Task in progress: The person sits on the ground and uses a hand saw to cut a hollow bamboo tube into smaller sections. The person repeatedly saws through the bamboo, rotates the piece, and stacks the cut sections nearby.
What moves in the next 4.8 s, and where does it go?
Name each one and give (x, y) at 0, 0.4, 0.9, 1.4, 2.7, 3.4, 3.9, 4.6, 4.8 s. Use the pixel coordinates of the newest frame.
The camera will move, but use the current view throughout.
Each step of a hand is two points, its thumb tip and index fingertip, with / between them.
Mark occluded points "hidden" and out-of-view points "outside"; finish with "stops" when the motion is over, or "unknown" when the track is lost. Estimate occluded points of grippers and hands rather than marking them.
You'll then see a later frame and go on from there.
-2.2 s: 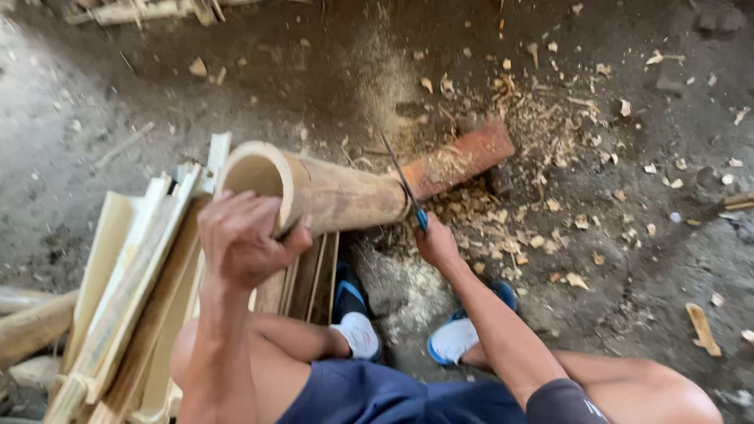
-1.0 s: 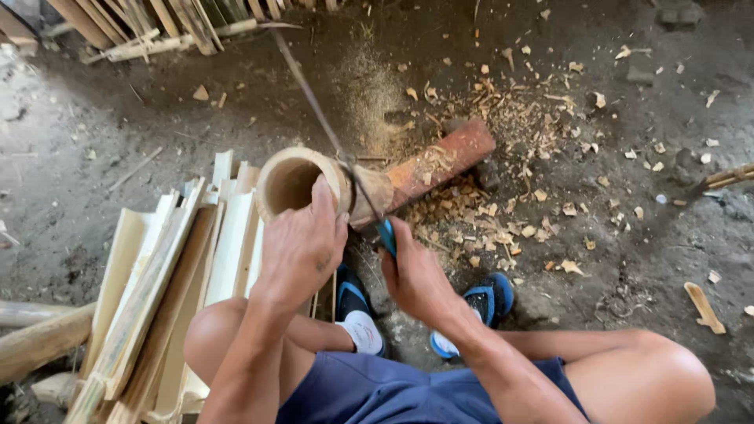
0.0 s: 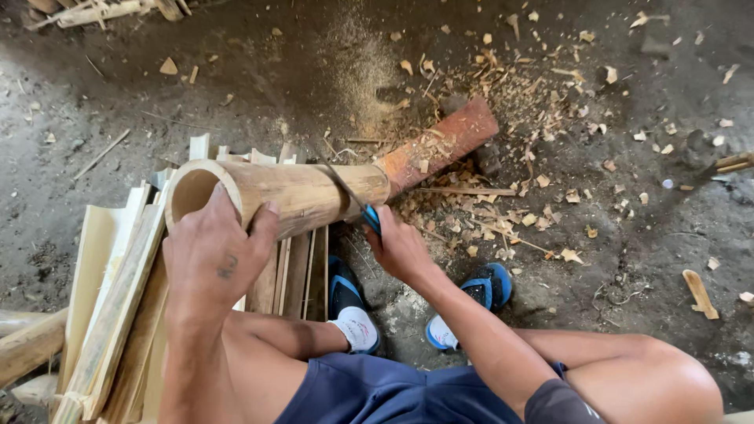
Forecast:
machete with blue handle: (348, 191) (380, 190) (356, 191) (345, 203) (394, 179) (404, 181) (391, 188) (395, 175) (362, 184)
left hand: (270, 208)/(237, 203) (269, 205)/(245, 196) (279, 218)/(250, 208) (267, 236)/(238, 233) (273, 185)/(250, 206) (277, 224)/(249, 225) (286, 199)/(256, 212) (276, 207)/(246, 205) (289, 207)/(258, 205)
right hand: (379, 227)/(383, 221) (396, 220)/(403, 214) (392, 225)/(395, 215) (392, 241)/(397, 229) (403, 210)/(409, 204) (409, 229)/(419, 218) (402, 220)/(409, 214) (415, 220)/(420, 216) (394, 233)/(399, 220)

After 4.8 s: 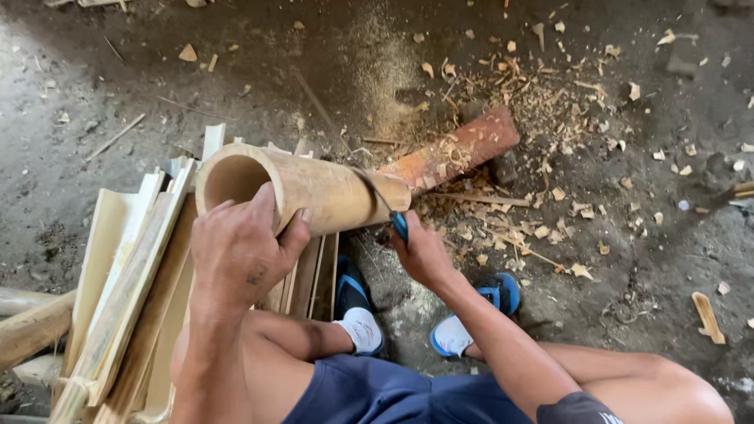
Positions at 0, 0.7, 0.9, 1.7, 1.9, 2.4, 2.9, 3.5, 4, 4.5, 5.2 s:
machete with blue handle: (372, 188) (407, 185) (372, 168) (378, 181) (405, 162) (379, 186) (419, 180) (444, 180) (486, 155) (488, 141) (519, 192)
thick hollow bamboo section: (304, 194) (312, 201) (306, 194) (302, 186) (303, 190) (305, 193) (316, 201) (381, 153) (424, 161) (442, 168) (446, 188)
left hand: (306, 214)/(274, 210) (317, 231)/(280, 234) (309, 223)/(277, 222) (304, 205)/(274, 216) (303, 211)/(279, 214) (315, 218)/(281, 227) (315, 220)/(287, 239) (398, 206)/(383, 174) (447, 191)/(414, 148) (447, 216)/(396, 120) (444, 225)/(418, 129)
right hand: (402, 240)/(407, 227) (419, 222)/(428, 218) (407, 234)/(416, 231) (400, 222)/(407, 206) (419, 217)/(427, 210) (403, 229)/(409, 214) (427, 216)/(434, 209) (451, 242)/(461, 223) (484, 279)/(494, 252) (491, 284)/(509, 263) (517, 260)/(524, 245)

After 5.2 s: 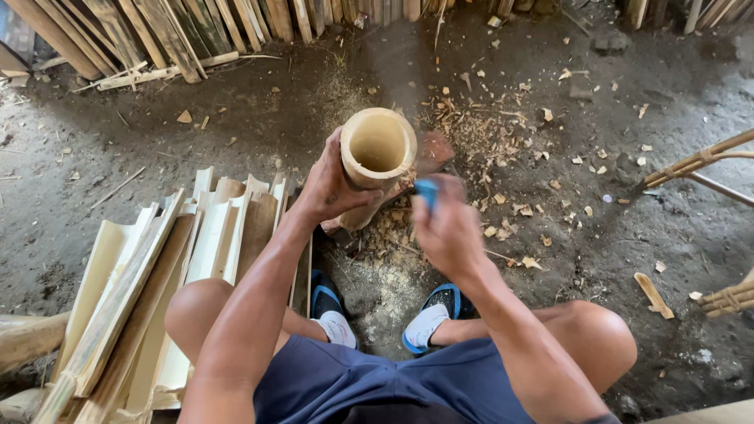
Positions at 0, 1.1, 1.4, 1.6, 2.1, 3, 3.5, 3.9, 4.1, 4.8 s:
machete with blue handle: (415, 147) (399, 108) (391, 94) (361, 104) (350, 136) (351, 138) (400, 201) (400, 193) (405, 175) (415, 125)
thick hollow bamboo section: (375, 163) (387, 151) (386, 134) (369, 153) (367, 178) (368, 178) (400, 196) (403, 191) (408, 169) (418, 161)
left hand: (380, 194)/(346, 120) (379, 81)/(368, 80) (363, 63)/(362, 65) (344, 98)/(334, 47) (385, 214)/(329, 154) (264, 100)/(233, 45) (378, 139)/(380, 136) (338, 179)/(347, 178) (348, 150)/(356, 154) (494, 169)/(487, 148)
right hand: (423, 197)/(429, 188) (435, 177)/(443, 191) (444, 117)/(460, 120) (414, 179)/(420, 162) (402, 233)/(411, 212) (406, 226)/(418, 217) (439, 253)/(450, 244) (446, 224)/(453, 220) (452, 196)/(461, 193) (483, 194)/(484, 183)

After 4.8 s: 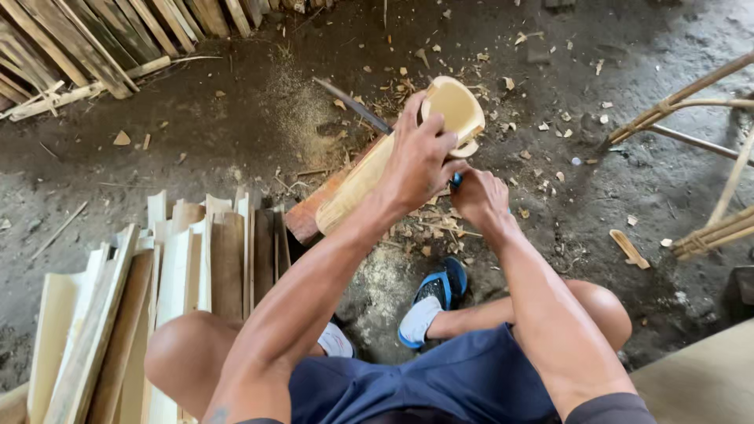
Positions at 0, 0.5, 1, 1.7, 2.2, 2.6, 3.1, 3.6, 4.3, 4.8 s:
machete with blue handle: (375, 120) (437, 171) (377, 151) (303, 160) (329, 133) (318, 123) (329, 160) (345, 144) (342, 223) (296, 238)
thick hollow bamboo section: (383, 165) (368, 221) (304, 203) (324, 215) (334, 197) (322, 182) (357, 173) (336, 154) (318, 130) (322, 123)
split bamboo half: (455, 111) (465, 157) stops
left hand: (464, 164)/(453, 141) (381, 242)/(373, 231) (336, 205)/(294, 187) (346, 237)/(299, 216) (356, 230)/(285, 198) (248, 80)/(236, 45) (312, 154)/(305, 157) (308, 125)/(318, 109) (338, 143)/(315, 150) (335, 141)/(320, 148)
right hand: (455, 185)/(455, 173) (449, 218)/(464, 216) (397, 231)/(401, 212) (356, 266)/(359, 230) (379, 251)/(390, 235) (365, 194)/(384, 185) (387, 207)/(388, 203) (384, 170)/(389, 176) (346, 236)/(348, 221) (338, 231)/(344, 225)

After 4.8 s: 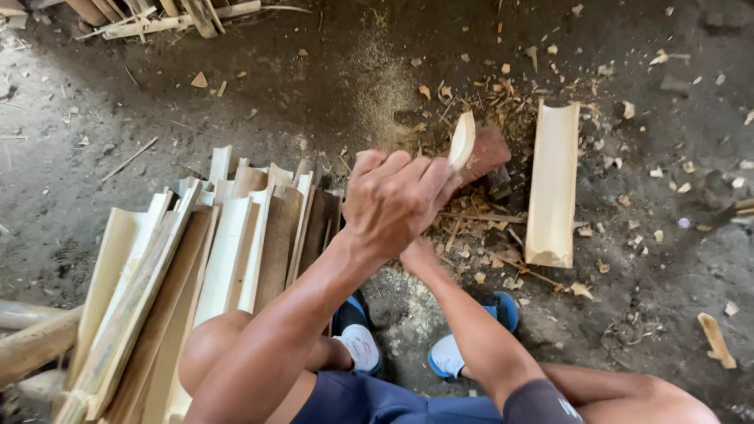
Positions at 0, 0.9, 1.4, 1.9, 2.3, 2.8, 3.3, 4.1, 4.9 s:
machete with blue handle: (361, 239) (220, 268) (271, 261) (484, 180) (531, 175) (602, 164) (500, 160) (438, 188) (428, 175)
thick hollow bamboo section: (454, 153) (130, 210) (178, 258) (183, 281) stops
split bamboo half: (553, 184) (553, 184) (553, 184) (553, 184) (553, 184) (488, 180) (390, 123) (432, 198) (428, 189)
left hand: (458, 173)/(435, 174) (152, 96)/(120, 78) (204, 281)/(158, 247) (408, 208)/(405, 190) (487, 257)/(479, 243) (486, 171)/(507, 185) (421, 195)/(374, 145) (437, 245)/(403, 209) (384, 153)/(409, 113)
right hand: (397, 233)/(403, 227) (289, 297)/(291, 281) (324, 289)/(322, 278) (483, 238)/(498, 234) (520, 233)/(534, 227) (526, 266)/(539, 255) (492, 282)/(500, 267) (458, 314)/(476, 267) (460, 254)/(464, 249)

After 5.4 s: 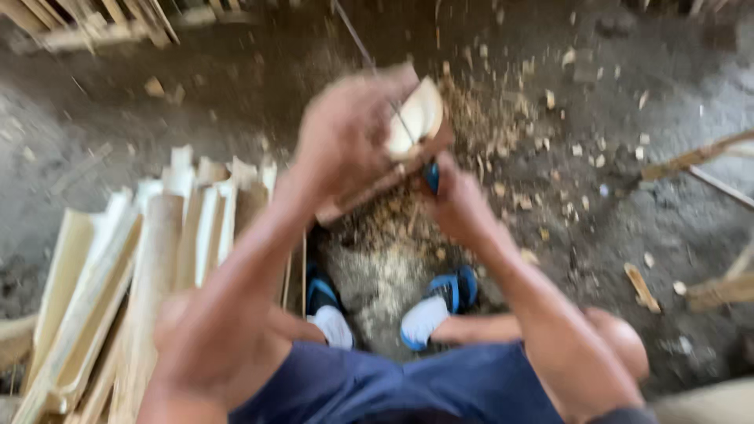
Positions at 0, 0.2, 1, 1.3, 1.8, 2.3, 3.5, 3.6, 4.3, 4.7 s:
machete with blue handle: (398, 115) (343, 115) (367, 240) (365, 231) (362, 211) (164, 250) (406, 165) (423, 171) (431, 182) (374, 222)
split bamboo half: (412, 124) (388, 120) (359, 145) (377, 152) (293, 155) hidden (122, 301) stops
reddish wooden block: (389, 179) (389, 179) (389, 179) (389, 179) (389, 179) (389, 179) (386, 171) (384, 168) (403, 204) (409, 214)
left hand: (400, 136)/(401, 95) (395, 148)/(378, 129) (349, 148)/(330, 157) (364, 156)/(343, 160) (258, 134)/(244, 150) unknown
right hand: (426, 186)/(429, 167) (385, 217)/(391, 203) (362, 248)/(372, 236) (360, 233)/(367, 227) (381, 248)/(389, 248) (231, 285)/(244, 276) (413, 204)/(424, 205) (421, 199)/(432, 202) (433, 222)/(441, 223) (391, 262)/(398, 264)

